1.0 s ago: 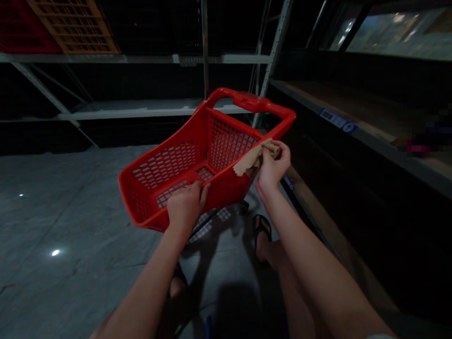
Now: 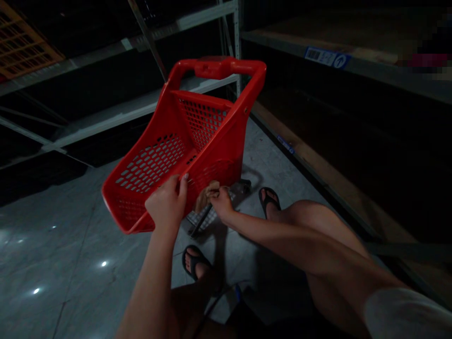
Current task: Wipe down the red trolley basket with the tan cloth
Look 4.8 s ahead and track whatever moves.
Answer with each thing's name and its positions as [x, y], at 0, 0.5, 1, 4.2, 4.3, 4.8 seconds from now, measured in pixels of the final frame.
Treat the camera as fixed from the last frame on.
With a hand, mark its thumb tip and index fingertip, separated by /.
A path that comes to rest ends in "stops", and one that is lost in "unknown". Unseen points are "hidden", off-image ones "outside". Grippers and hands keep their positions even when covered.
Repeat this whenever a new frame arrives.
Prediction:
red shopping trolley: [187, 151] [189, 147] [192, 143] [190, 143] stops
tan cloth: [206, 195] [224, 155] [218, 178] hidden [231, 119] [191, 192]
left hand: [184, 177]/[177, 180] [197, 165]/[196, 154] [197, 163]/[195, 154] [178, 184]/[180, 175] [176, 187]/[179, 180] [175, 190]/[177, 180]
right hand: [210, 195]/[211, 190] [229, 146]/[231, 142] [223, 168]/[226, 167] unknown

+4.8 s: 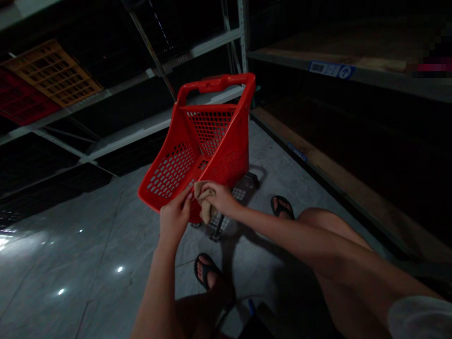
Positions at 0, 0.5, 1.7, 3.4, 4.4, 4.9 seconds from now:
red shopping trolley: [201, 153] [205, 149] [205, 148] [191, 154] [189, 162] [192, 160]
tan cloth: [203, 199] [209, 195] [217, 168] hidden [223, 152] [217, 165]
left hand: [190, 196]/[191, 187] [193, 195]/[194, 187] [194, 196]/[195, 186] [194, 197]/[196, 182] [188, 213]/[196, 201] [196, 207]/[198, 207]
right hand: [208, 196]/[201, 193] [210, 199]/[206, 194] [221, 167]/[215, 161] unknown

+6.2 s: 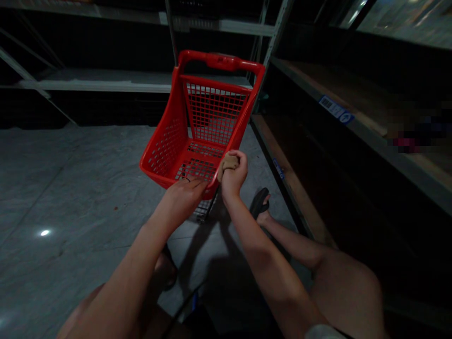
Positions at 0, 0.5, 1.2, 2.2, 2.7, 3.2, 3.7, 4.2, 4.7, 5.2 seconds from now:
red shopping trolley: [205, 127] [204, 128] [211, 132] [205, 132] [202, 133] [199, 133] [198, 134] [200, 137] [200, 135] [191, 146]
tan cloth: [227, 166] [230, 177] [257, 186] [219, 215] [238, 197] [223, 202] [228, 210] [233, 202] [230, 207] [214, 215]
left hand: [200, 190]/[208, 186] [180, 186]/[180, 182] [215, 194]/[213, 192] [208, 192]/[203, 192] [206, 192]/[203, 189] [209, 193]/[203, 191] [220, 190]/[219, 192] [222, 195]/[225, 197] [220, 201]/[217, 199] [206, 209]/[212, 182]
right hand: [227, 171]/[229, 158] [224, 184]/[231, 166] [242, 199]/[254, 186] [219, 216]/[218, 209] [229, 203]/[233, 202] [218, 204]/[222, 197] [224, 214]/[227, 210] [220, 213]/[222, 208] [234, 199]/[235, 191] [208, 201]/[212, 181]

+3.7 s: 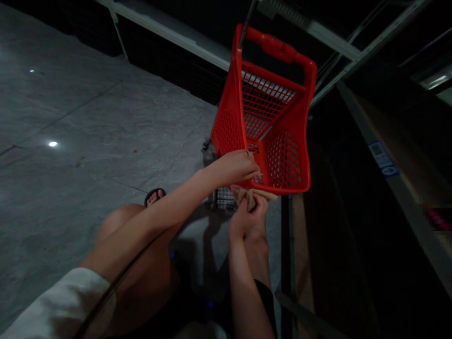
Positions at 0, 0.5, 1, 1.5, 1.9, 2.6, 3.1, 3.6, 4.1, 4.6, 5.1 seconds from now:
red shopping trolley: [267, 118] [267, 121] [268, 119] [266, 123] [265, 126] [265, 152] [255, 132] [257, 130] [253, 158] [233, 159] [219, 161]
tan cloth: [251, 196] [265, 190] [264, 193] [254, 192] [254, 175] [225, 109] [238, 152] [240, 200] [214, 158] [226, 219] [235, 242]
left hand: [259, 175]/[254, 178] [258, 181]/[257, 184] [255, 184]/[249, 183] [245, 184]/[268, 163] [256, 190]/[263, 169] [220, 115]/[222, 99] [233, 159]/[241, 144] [244, 218]/[249, 200] [212, 146]/[208, 125] [221, 232]/[222, 210] [224, 240]/[230, 234]
right hand: [247, 198]/[250, 196] [249, 194]/[251, 192] [272, 187]/[275, 182] [256, 177]/[263, 163] [269, 151]/[244, 154] [232, 187]/[230, 169] [234, 173]/[229, 162] [236, 175]/[230, 159] [240, 191]/[224, 182] [239, 210]/[226, 196] [247, 213]/[233, 206]

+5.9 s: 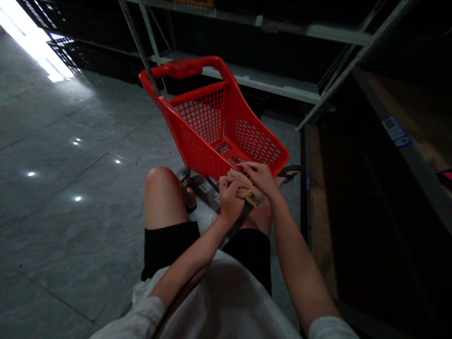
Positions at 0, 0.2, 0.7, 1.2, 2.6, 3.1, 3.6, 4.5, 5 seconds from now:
red shopping trolley: [215, 127] [217, 132] [219, 135] [217, 133] [226, 135] [230, 132] [231, 129] [231, 115] [228, 113]
tan cloth: [245, 187] [247, 186] [220, 149] [222, 184] [218, 178] [208, 145] [212, 133] [197, 156] [219, 148]
left hand: [243, 189]/[246, 190] [252, 194]/[254, 194] [217, 155]/[217, 144] [225, 184]/[223, 181] [222, 179]/[222, 182] [209, 152]/[211, 149] [212, 130]/[217, 128] [199, 159]/[203, 160] [222, 158]/[224, 160]
right hand: [241, 167]/[236, 168] [245, 165]/[239, 166] [224, 149]/[217, 150] [235, 155]/[226, 157] [222, 136]/[215, 140] [221, 140]/[215, 141] [225, 132]/[220, 138] [233, 130]/[231, 125] [252, 132]/[251, 129]

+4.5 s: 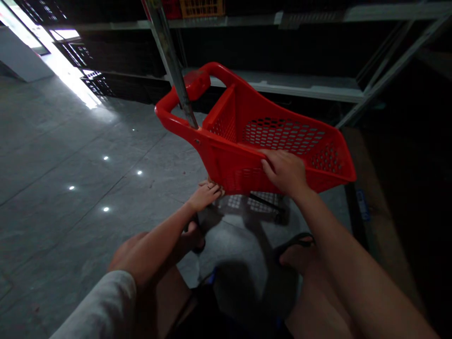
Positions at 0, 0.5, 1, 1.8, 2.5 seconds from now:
red shopping trolley: [258, 139] [253, 134] [250, 131] [242, 160] [247, 166]
tan cloth: [214, 187] [241, 176] [271, 159] [247, 202] [249, 198]
left hand: [216, 191]/[221, 192] [246, 190]/[249, 192] [266, 170]/[274, 170] [253, 198]/[246, 195] [253, 187]/[239, 195]
right hand: [263, 160]/[259, 151] [292, 162]/[287, 154] [309, 161]/[299, 157] [322, 180]/[319, 187] [304, 199]/[306, 204]

